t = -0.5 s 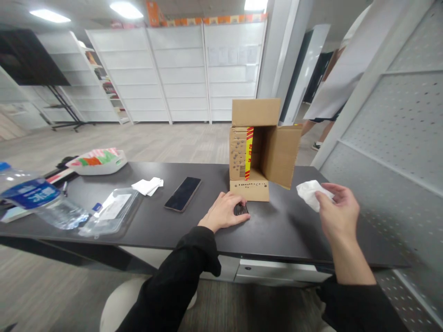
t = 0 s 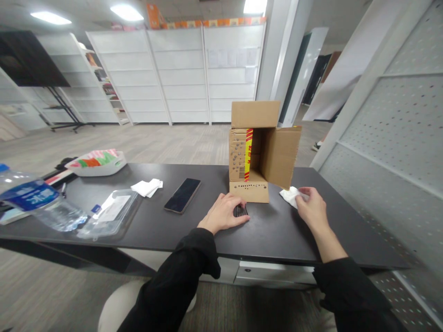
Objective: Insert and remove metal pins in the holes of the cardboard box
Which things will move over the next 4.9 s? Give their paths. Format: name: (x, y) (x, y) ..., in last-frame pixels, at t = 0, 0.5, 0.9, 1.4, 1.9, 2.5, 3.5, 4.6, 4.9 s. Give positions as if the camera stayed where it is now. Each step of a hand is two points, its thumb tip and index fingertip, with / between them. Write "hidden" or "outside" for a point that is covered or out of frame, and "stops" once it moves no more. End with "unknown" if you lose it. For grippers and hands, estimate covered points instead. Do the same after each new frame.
right hand: (298, 197)/(298, 191) (302, 191)/(302, 189) (272, 182)/(272, 182) (252, 191)/(247, 184) (252, 192)/(246, 188) (261, 191)/(258, 183) (258, 187)/(255, 183) stops

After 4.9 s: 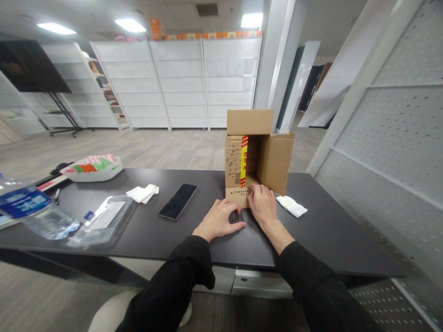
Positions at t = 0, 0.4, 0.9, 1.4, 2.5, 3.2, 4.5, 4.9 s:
right hand: (255, 193)/(251, 187) (254, 192)/(251, 188) (254, 192)/(251, 188) (254, 193)/(250, 189) (255, 194)/(252, 193) (253, 190)/(251, 190) (252, 214)/(248, 214) (250, 215)/(244, 214)

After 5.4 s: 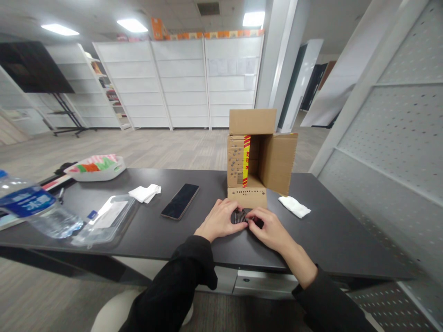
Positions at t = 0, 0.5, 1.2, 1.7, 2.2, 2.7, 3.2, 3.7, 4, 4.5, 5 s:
left hand: (246, 225)/(241, 214) (243, 225)/(241, 215) (243, 225)/(241, 215) (243, 224)/(241, 215) (236, 211)/(237, 208) (226, 201)/(226, 202) stops
right hand: (250, 221)/(246, 220) (250, 223)/(247, 222) (251, 224)/(249, 225) (251, 223)/(248, 224) (254, 217)/(250, 218) (254, 218)/(250, 219) (247, 219)/(244, 216) (234, 223)/(233, 214) stops

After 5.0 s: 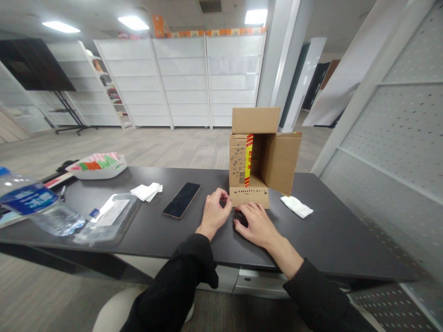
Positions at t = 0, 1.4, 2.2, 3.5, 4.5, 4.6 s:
right hand: (237, 220)/(235, 215) (246, 185)/(242, 187) (242, 188)/(238, 190) (240, 192)/(239, 193) (239, 222)/(237, 216) (239, 222)/(237, 216)

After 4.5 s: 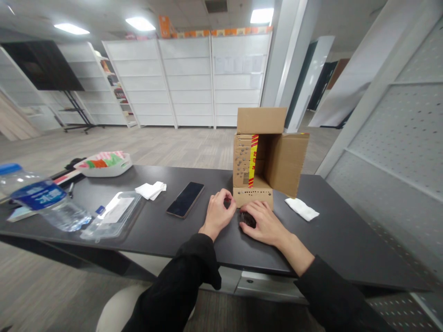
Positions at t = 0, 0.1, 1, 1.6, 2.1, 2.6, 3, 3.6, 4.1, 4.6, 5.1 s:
thin metal pin: hidden hidden (243, 196) (247, 188) (244, 190) hidden hidden hidden hidden hidden hidden
right hand: (243, 223)/(241, 217) (242, 223)/(241, 217) (247, 199)/(243, 203) (251, 188)/(246, 189) (246, 191)/(245, 193) (248, 195)/(244, 194) (250, 197)/(245, 197) (246, 223)/(240, 210) (244, 222)/(239, 211) (244, 206)/(243, 210) (253, 186)/(248, 189)

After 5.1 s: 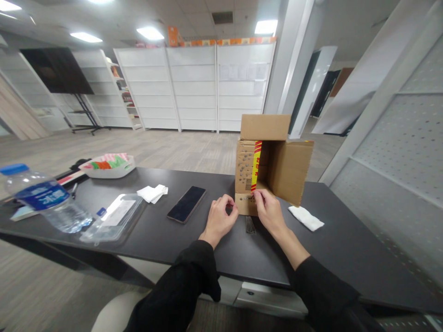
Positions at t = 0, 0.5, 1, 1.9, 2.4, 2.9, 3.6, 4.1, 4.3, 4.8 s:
right hand: (256, 193)/(251, 195) (255, 195)/(250, 195) (252, 199)/(250, 199) (252, 213)/(248, 212) (249, 231)/(244, 222) (248, 232)/(244, 224) (256, 200)/(251, 202) (258, 194)/(253, 195) stops

